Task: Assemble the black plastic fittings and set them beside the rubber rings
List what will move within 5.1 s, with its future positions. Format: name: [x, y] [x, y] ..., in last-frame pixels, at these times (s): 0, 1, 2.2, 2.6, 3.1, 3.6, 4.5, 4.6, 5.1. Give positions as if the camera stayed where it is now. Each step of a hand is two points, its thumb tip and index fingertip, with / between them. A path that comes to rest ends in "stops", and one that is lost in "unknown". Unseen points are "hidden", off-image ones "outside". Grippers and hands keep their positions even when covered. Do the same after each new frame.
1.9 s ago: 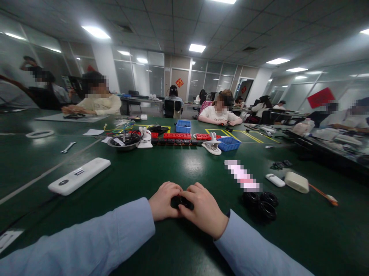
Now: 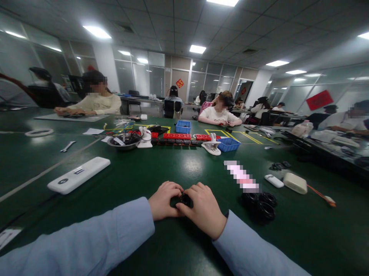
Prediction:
right hand: [178, 205]/[183, 198] [187, 210]/[177, 204] [182, 203]/[180, 197] [185, 208]/[175, 201] [186, 206]/[179, 216] [186, 200]/[181, 193] [179, 202]/[181, 197] [180, 201]/[180, 197] [183, 208]/[175, 213]

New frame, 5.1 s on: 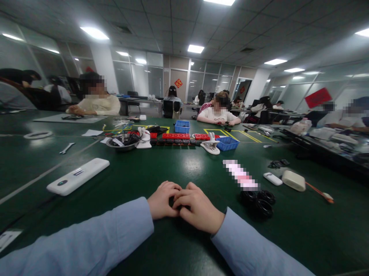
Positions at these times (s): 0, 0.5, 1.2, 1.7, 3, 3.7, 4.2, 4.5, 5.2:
right hand: [182, 207]/[174, 212] [189, 205]/[174, 203] [178, 204]/[179, 196] [180, 205]/[178, 198] [188, 207]/[178, 205] [178, 203]/[181, 197] [181, 204]/[177, 197] [185, 203]/[172, 200] [181, 204]/[180, 214]

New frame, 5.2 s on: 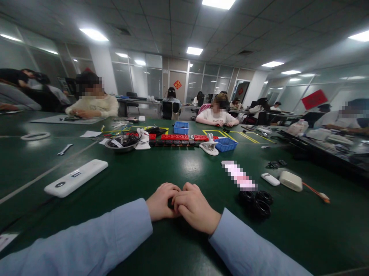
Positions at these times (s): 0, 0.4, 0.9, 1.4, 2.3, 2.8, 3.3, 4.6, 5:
right hand: [180, 204]/[179, 214] [179, 202]/[176, 201] [177, 204]/[182, 197] [178, 204]/[182, 197] [184, 207]/[173, 204] [188, 205]/[173, 209] [176, 202]/[179, 193] [181, 207]/[171, 201] [184, 206]/[172, 207]

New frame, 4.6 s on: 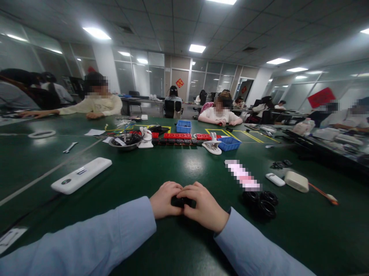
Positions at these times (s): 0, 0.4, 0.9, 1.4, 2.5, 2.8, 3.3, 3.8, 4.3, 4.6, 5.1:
right hand: [185, 206]/[175, 199] [188, 205]/[176, 206] [187, 201]/[172, 203] [179, 202]/[182, 194] [184, 203]/[179, 198] [186, 206]/[177, 202] [189, 206]/[178, 213] [185, 203]/[180, 194] [178, 205]/[182, 193] [180, 203]/[183, 195] [180, 204]/[183, 197]

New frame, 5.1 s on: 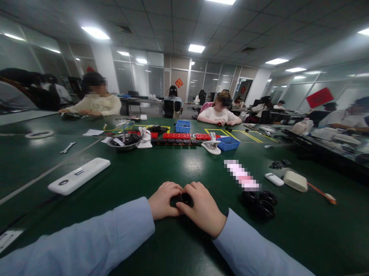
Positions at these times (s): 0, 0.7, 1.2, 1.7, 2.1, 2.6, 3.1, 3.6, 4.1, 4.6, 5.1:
right hand: [179, 205]/[182, 198] [185, 208]/[174, 204] [186, 205]/[181, 218] [184, 206]/[183, 221] [181, 198]/[182, 191] [179, 205]/[183, 196] [181, 203]/[181, 196] [187, 208]/[174, 203] [191, 206]/[174, 205] [179, 203]/[184, 192] [181, 201]/[186, 197]

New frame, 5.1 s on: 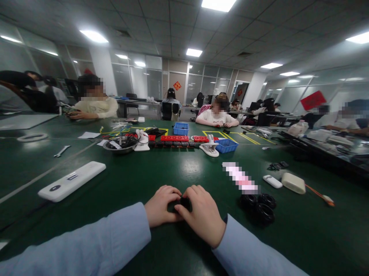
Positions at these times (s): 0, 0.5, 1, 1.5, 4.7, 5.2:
right hand: [178, 206]/[184, 201] [180, 206]/[182, 204] [185, 210]/[178, 209] [182, 213]/[179, 222] [178, 204]/[177, 198] [178, 204]/[177, 199]

